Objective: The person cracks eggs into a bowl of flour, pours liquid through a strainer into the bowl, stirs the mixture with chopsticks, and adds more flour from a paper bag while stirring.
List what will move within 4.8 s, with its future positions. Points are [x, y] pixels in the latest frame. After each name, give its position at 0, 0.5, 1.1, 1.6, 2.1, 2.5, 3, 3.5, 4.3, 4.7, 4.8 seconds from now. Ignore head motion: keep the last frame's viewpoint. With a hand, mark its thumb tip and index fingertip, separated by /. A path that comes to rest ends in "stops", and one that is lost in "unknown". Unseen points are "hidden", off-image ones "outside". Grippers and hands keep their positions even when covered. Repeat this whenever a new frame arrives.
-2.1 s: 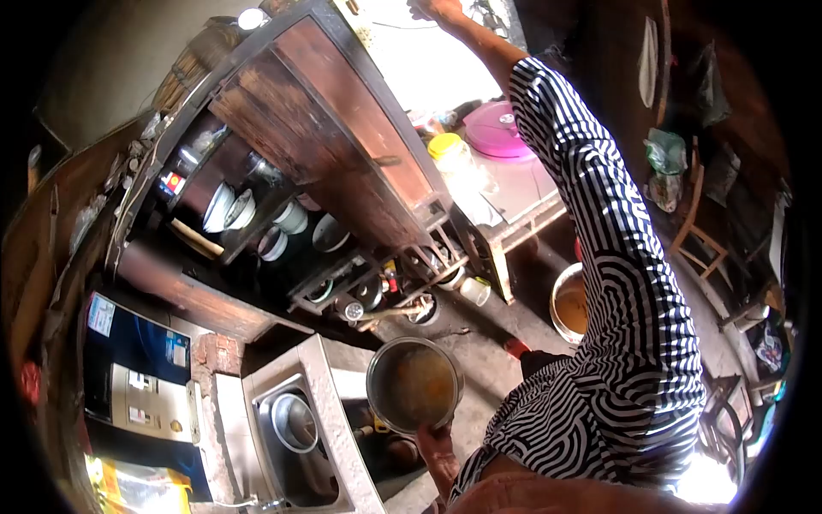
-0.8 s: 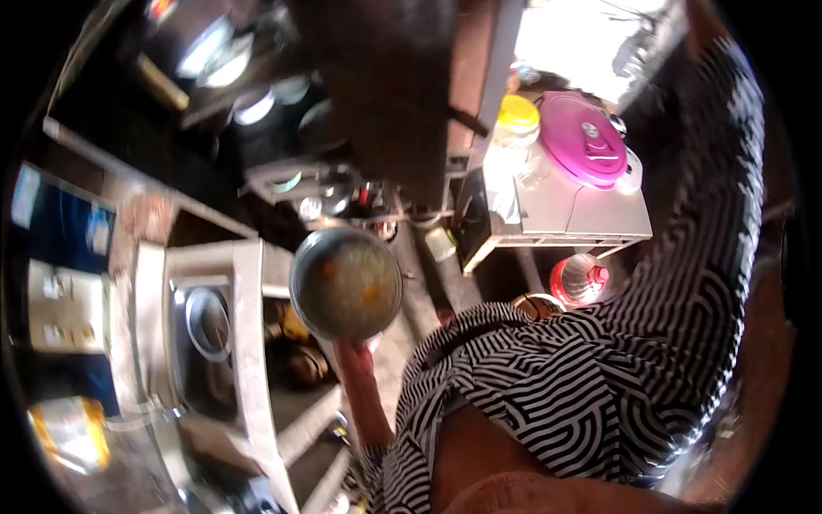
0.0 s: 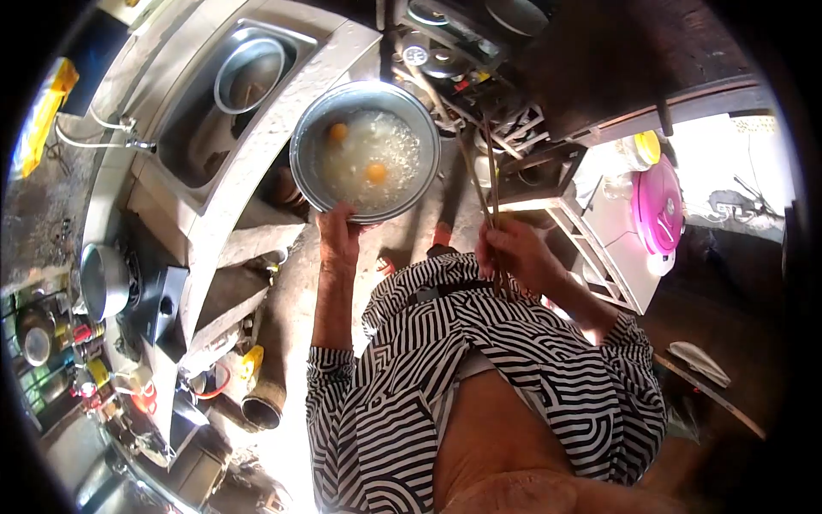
metal mixing bowl of batter: [365, 152] [338, 191] [362, 197] [373, 200] [378, 197] [384, 187] [395, 183] stops
pair of wooden chopsticks: [489, 206] [408, 221] [432, 205] [427, 222] [428, 176] [427, 190] [430, 166] [425, 177] [438, 159] [440, 159] [428, 166]
left hand: [352, 208]/[358, 198] [331, 248]/[329, 228] [353, 254]/[354, 236] [363, 254]/[364, 236] [363, 247]/[364, 233] [370, 237]/[372, 221] [378, 234]/[379, 218] [380, 233]/[382, 215] [368, 233]/[369, 213] [371, 231]/[374, 216] [373, 228]/[375, 215]
right hand: [491, 230]/[481, 237] [427, 244]/[410, 230] [441, 197]/[418, 210] [428, 221]/[423, 213] [427, 179]/[422, 173] [422, 189]/[416, 183] [426, 159]/[419, 158] [416, 171]/[409, 169] [439, 152]/[433, 156] [436, 158]/[431, 159] [411, 168]/[406, 162]

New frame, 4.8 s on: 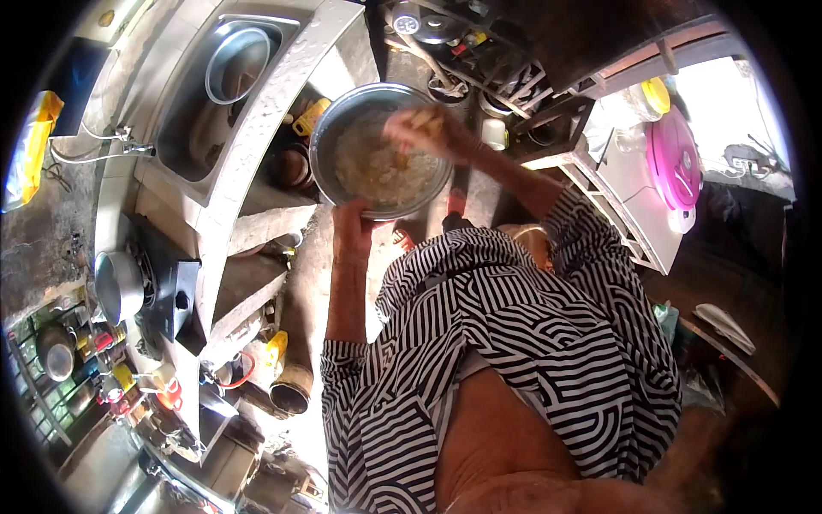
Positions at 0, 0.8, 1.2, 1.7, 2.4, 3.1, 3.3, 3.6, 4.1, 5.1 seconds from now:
metal mixing bowl of batter: [381, 152] [384, 154] [382, 152] [373, 149] [377, 154] [376, 156] [367, 155] [368, 156] [358, 165] [245, 202]
pair of wooden chopsticks: [411, 132] [399, 147] [404, 154] [411, 175] [400, 164] [397, 164] [405, 182] [404, 173] [397, 133] [269, 174]
left hand: [366, 203]/[370, 191] [367, 204]/[370, 195] [369, 204]/[372, 189] [364, 200]/[367, 186] [364, 204]/[368, 189] [362, 207]/[365, 189] [359, 209]/[362, 193] [363, 211]/[361, 194] [350, 218]/[355, 207] [260, 248]/[266, 241]
right hand: [392, 136]/[387, 131] [381, 169]/[375, 165] [399, 165]/[393, 165] [414, 179]/[410, 175] [389, 167]/[379, 165] [392, 164]/[385, 161] [411, 176]/[404, 176] [410, 170]/[403, 170] [396, 123]/[392, 127] [259, 186]/[265, 192]

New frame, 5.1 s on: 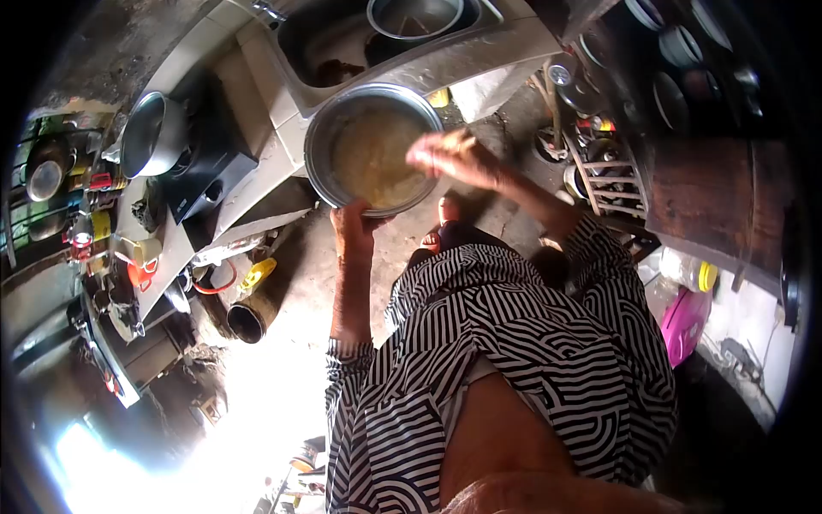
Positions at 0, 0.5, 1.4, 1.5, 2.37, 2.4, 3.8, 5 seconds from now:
metal mixing bowl of batter: [375, 149] [304, 129] [229, 112] [230, 112] [225, 115] [225, 114] [228, 106] [253, 98]
pair of wooden chopsticks: [434, 149] [337, 118] [259, 120] [244, 92] [265, 82] [262, 78] [287, 95] [292, 76]
left hand: [365, 203]/[373, 198] [318, 194]/[320, 191] [264, 160]/[267, 146] [264, 156]/[270, 150] [262, 157]/[275, 150] [262, 156]/[275, 149] [246, 152]/[244, 135] [260, 148]/[273, 139]
right hand: [420, 154]/[414, 160] [327, 116]/[326, 124] [250, 120]/[253, 122] [245, 92]/[249, 94] [254, 80]/[264, 86] [254, 72]/[264, 77] [271, 98]/[271, 98] [280, 76]/[290, 79]

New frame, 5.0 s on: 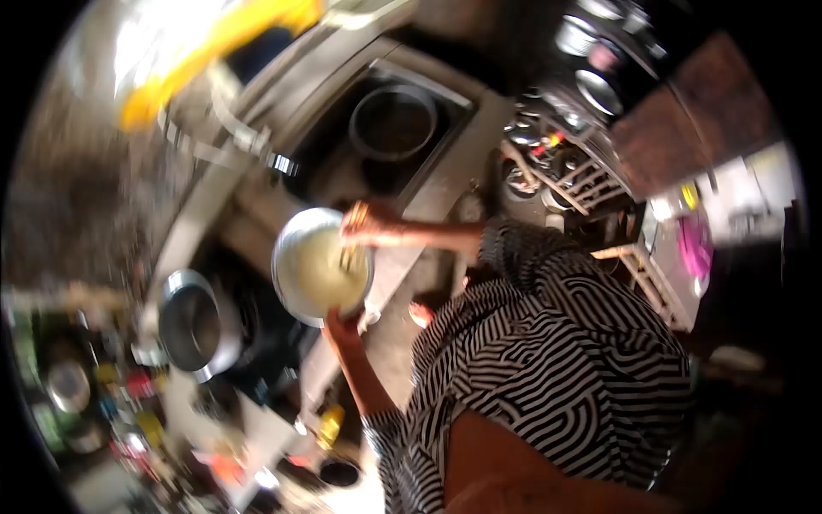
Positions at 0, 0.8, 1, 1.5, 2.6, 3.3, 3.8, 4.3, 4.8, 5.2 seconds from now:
metal mixing bowl of batter: [322, 266] [319, 289] [332, 270] stops
pair of wooden chopsticks: [352, 236] hidden hidden hidden [355, 253] stops
brown paper flour bag: hidden outside outside outside [649, 60] [448, 352] [454, 411] [449, 420] [478, 428] [480, 433]
left hand: [335, 304]/[336, 292] [349, 316]/[338, 313] [382, 280]/[371, 278] [435, 219]/[425, 218] [619, 157]/[588, 127] [418, 348]/[395, 312] [431, 397]/[409, 371] [455, 408]/[457, 407] [460, 416]/[460, 410] [459, 415]/[463, 407]
right hand: [343, 240]/[347, 239] [553, 168]/[544, 175] [608, 12]/[600, 15] outside [649, 113]/[634, 110] [536, 324]/[511, 278] [493, 398]/[470, 393] [477, 409]/[467, 406] stops

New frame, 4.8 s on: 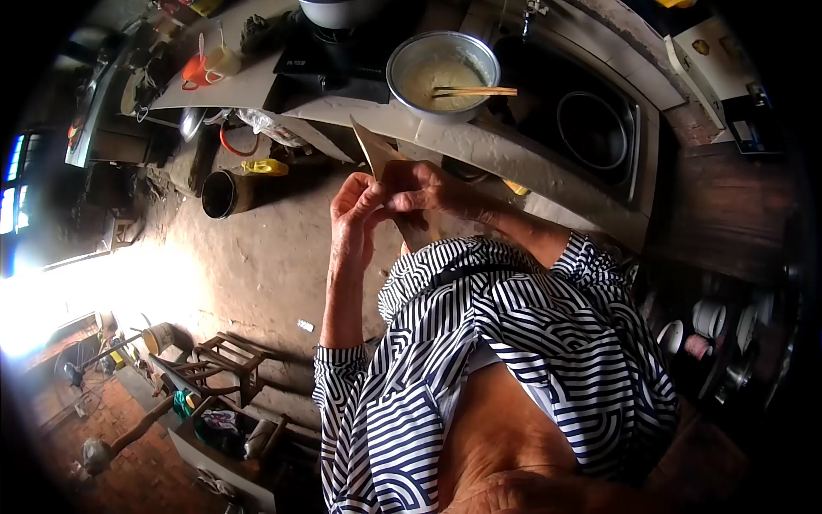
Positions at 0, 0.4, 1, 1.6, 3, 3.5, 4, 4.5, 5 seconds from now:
brown paper flour bag: [388, 173] [379, 182] [380, 173] [377, 186] [362, 181] [348, 158] [400, 114] [409, 121] [420, 76]
left hand: [375, 183]/[378, 189] [375, 184]/[382, 191] [385, 190]/[388, 184] [380, 195]/[379, 197] [357, 208]/[364, 223] [329, 197]/[312, 187] [393, 190]/[330, 145] [367, 194]/[331, 155] [337, 114]/[331, 109]
right hand: [394, 205]/[389, 196] [394, 204]/[392, 199] [393, 195]/[392, 196] [393, 206]/[399, 195] [394, 174]/[375, 147] [363, 125]/[352, 124] [429, 91]/[419, 89] [430, 94]/[418, 82] [455, 74]/[451, 72]

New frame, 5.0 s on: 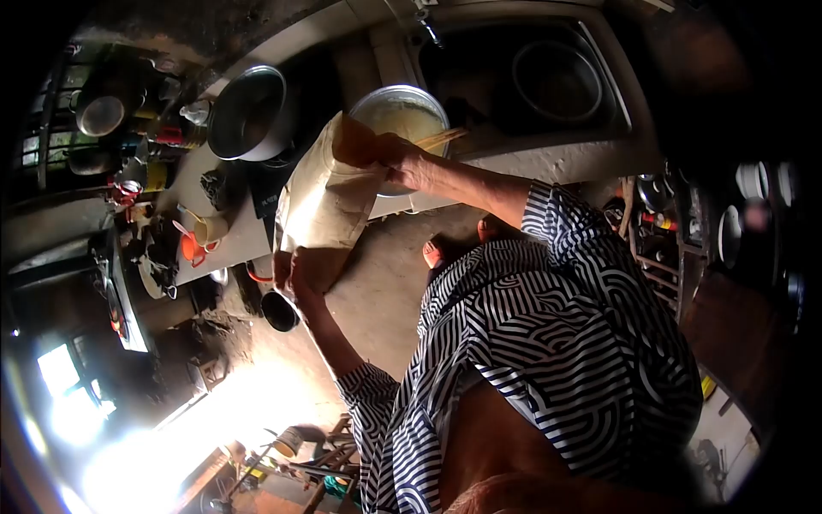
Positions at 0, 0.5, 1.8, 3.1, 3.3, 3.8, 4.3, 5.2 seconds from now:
pair of wooden chopsticks: [439, 139] [422, 144] [436, 134] [422, 144] [423, 110] [436, 124] stops
brown paper flour bag: [327, 193] [314, 147] [314, 142] [318, 116] [319, 114] [340, 116] [315, 123] [316, 140]
left hand: [300, 253]/[295, 250] [261, 181]/[250, 173] [271, 165]/[258, 154] [292, 140]/[283, 125] [291, 138]/[283, 121] [314, 143]/[309, 127] [294, 165]/[288, 152] [294, 181]/[284, 167]
right hand: [356, 157]/[353, 155] [441, 110]/[436, 95] [461, 130]/[466, 115] [416, 140]/[417, 141] [426, 111]/[425, 112] [438, 118]/[442, 121] [445, 119]/[448, 114] [441, 107]/[444, 108]

